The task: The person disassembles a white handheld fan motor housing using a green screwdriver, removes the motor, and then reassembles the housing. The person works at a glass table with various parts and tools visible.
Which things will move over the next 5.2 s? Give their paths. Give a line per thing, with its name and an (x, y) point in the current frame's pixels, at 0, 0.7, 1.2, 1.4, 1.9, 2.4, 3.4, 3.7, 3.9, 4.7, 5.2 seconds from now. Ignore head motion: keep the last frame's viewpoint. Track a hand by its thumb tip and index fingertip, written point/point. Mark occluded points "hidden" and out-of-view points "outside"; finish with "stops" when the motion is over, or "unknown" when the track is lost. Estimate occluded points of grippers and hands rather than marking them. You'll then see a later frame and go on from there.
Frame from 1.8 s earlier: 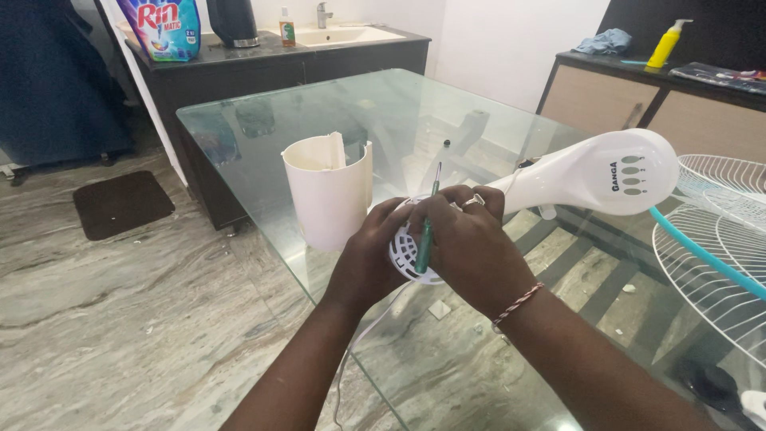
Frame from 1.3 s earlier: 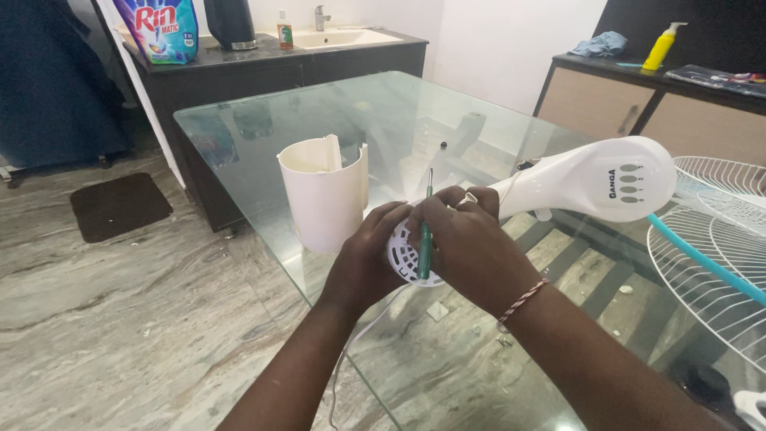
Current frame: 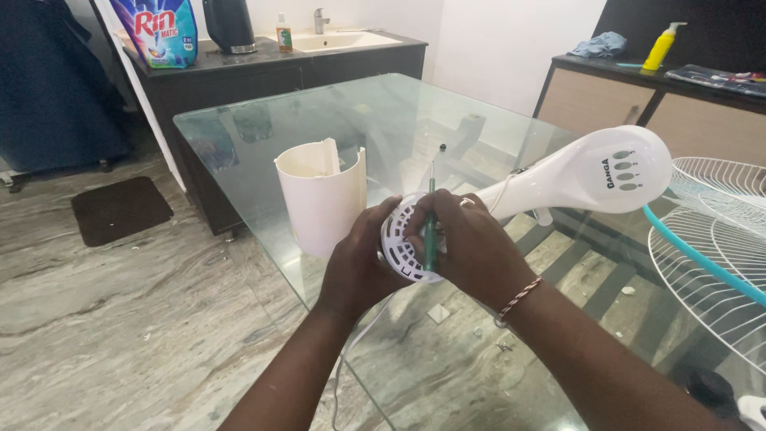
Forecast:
green screwdriver: (430, 226) (412, 233) (417, 230) (415, 227) (423, 238) (424, 255) (422, 277) (422, 276) (422, 278) (426, 267) (431, 277)
left hand: (429, 272)/(394, 196) (422, 271)/(402, 205) (429, 264)/(391, 196) (429, 266)/(395, 196) (423, 263)/(401, 206) (415, 262)/(400, 201) (416, 270)/(399, 202) (399, 256)/(398, 204) (404, 243)/(395, 198) (407, 237)/(392, 203) (403, 233)/(392, 205)
right hand: (407, 239)/(422, 220) (408, 240)/(403, 230) (408, 246)/(404, 226) (412, 242)/(407, 223) (412, 250)/(412, 225) (392, 269)/(406, 234) (406, 275)/(406, 242) (404, 275)/(401, 244) (405, 272)/(399, 243) (415, 266)/(410, 230) (416, 264)/(413, 235)

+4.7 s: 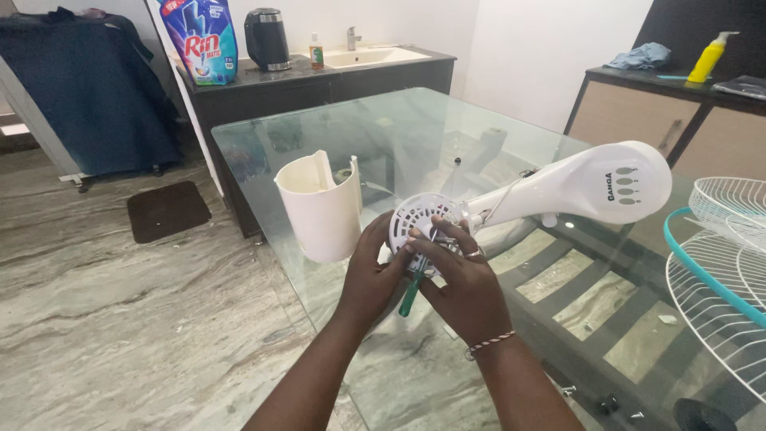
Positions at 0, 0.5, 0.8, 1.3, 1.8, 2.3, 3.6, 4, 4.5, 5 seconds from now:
green screwdriver: (419, 275) (421, 285) (503, 276) (498, 287) (464, 288) stops
left hand: (410, 247)/(399, 214) (407, 243)/(399, 216) (407, 244)/(399, 218) (408, 245)/(399, 221) (407, 246)/(399, 220) (407, 248)/(399, 217) (400, 249)/(404, 226) (397, 246)/(400, 229) (394, 242)/(392, 232) (382, 257)/(393, 232)
right hand: (417, 275)/(410, 241) (416, 274)/(412, 246) (488, 242)/(492, 242) (501, 282)/(493, 264) (469, 243)/(471, 231) (409, 248)/(411, 238) (409, 253)/(416, 247) (419, 248)/(420, 235) (500, 253)/(502, 248) (453, 252)/(461, 253)

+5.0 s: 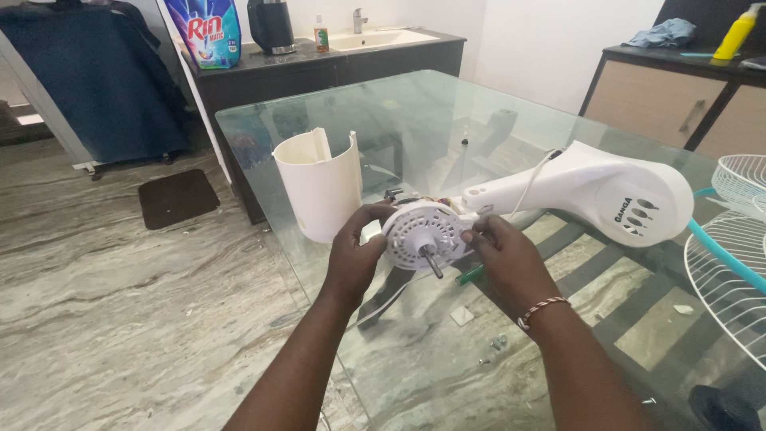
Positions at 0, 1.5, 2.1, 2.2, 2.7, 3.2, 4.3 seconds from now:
left hand: (386, 242)/(397, 217) (407, 244)/(399, 193) (396, 240)/(400, 196) (406, 245)/(398, 197) (418, 260)/(403, 202) (419, 267)/(401, 201) (420, 259)/(402, 201)
right hand: (460, 238)/(469, 238) (468, 224)/(473, 229) (469, 224)/(473, 227) (468, 224)/(473, 227) (469, 228)/(477, 233) (466, 226)/(471, 230) (463, 223)/(474, 227)

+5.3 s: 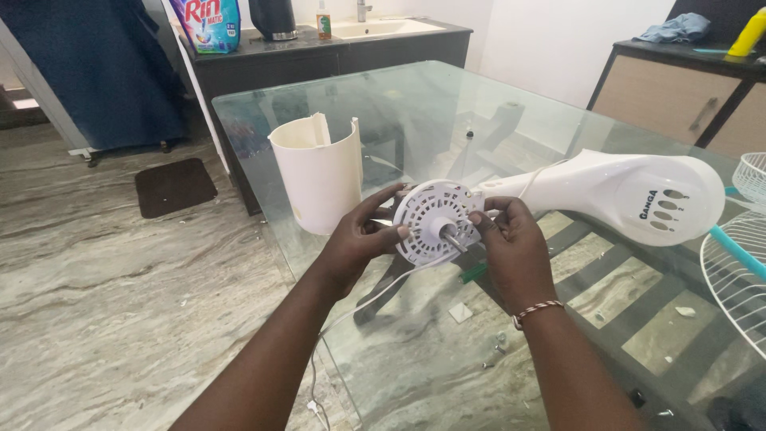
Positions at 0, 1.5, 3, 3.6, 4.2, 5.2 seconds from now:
right hand: (470, 214)/(479, 210) (462, 223)/(471, 219) (506, 224)/(505, 212) (471, 222)/(467, 241) (460, 225)/(481, 226) (459, 209)/(473, 205)

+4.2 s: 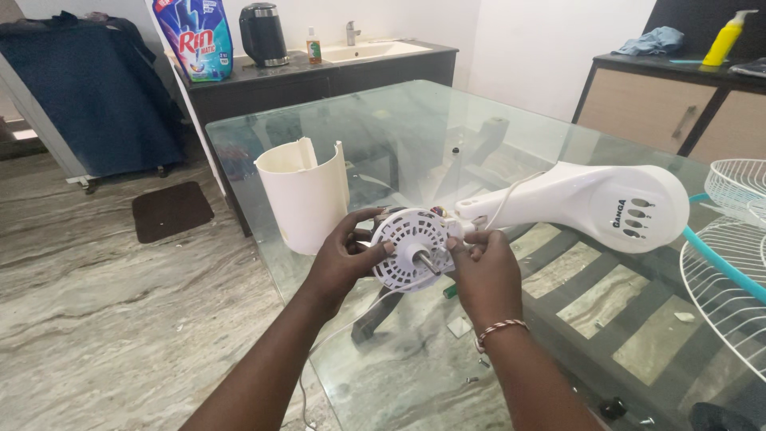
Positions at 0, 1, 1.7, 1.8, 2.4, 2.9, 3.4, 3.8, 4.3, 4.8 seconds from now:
left hand: (391, 248)/(381, 213) (395, 248)/(383, 214) (399, 241)/(381, 215) (403, 245)/(383, 216) (405, 250)/(384, 218) (403, 246)/(383, 217) (402, 246)/(382, 216) (404, 247)/(385, 215) (403, 243)/(382, 227) (401, 240)/(380, 230)
right hand: (448, 243)/(469, 243) (446, 228)/(460, 223) (429, 235)/(452, 219) (431, 234)/(451, 220) (431, 232)/(453, 218) (430, 232)/(453, 220) (430, 232)/(452, 221) (429, 230)/(452, 220) (443, 229)/(462, 218) (426, 268)/(464, 243)

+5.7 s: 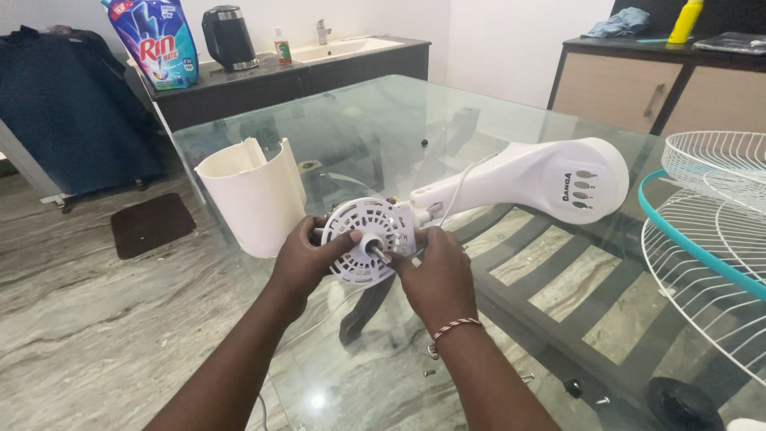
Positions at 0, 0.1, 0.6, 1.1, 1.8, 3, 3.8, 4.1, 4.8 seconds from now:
left hand: (356, 234)/(342, 227) (356, 235)/(341, 226) (352, 231)/(340, 227) (357, 234)/(340, 224) (370, 263)/(339, 222) stops

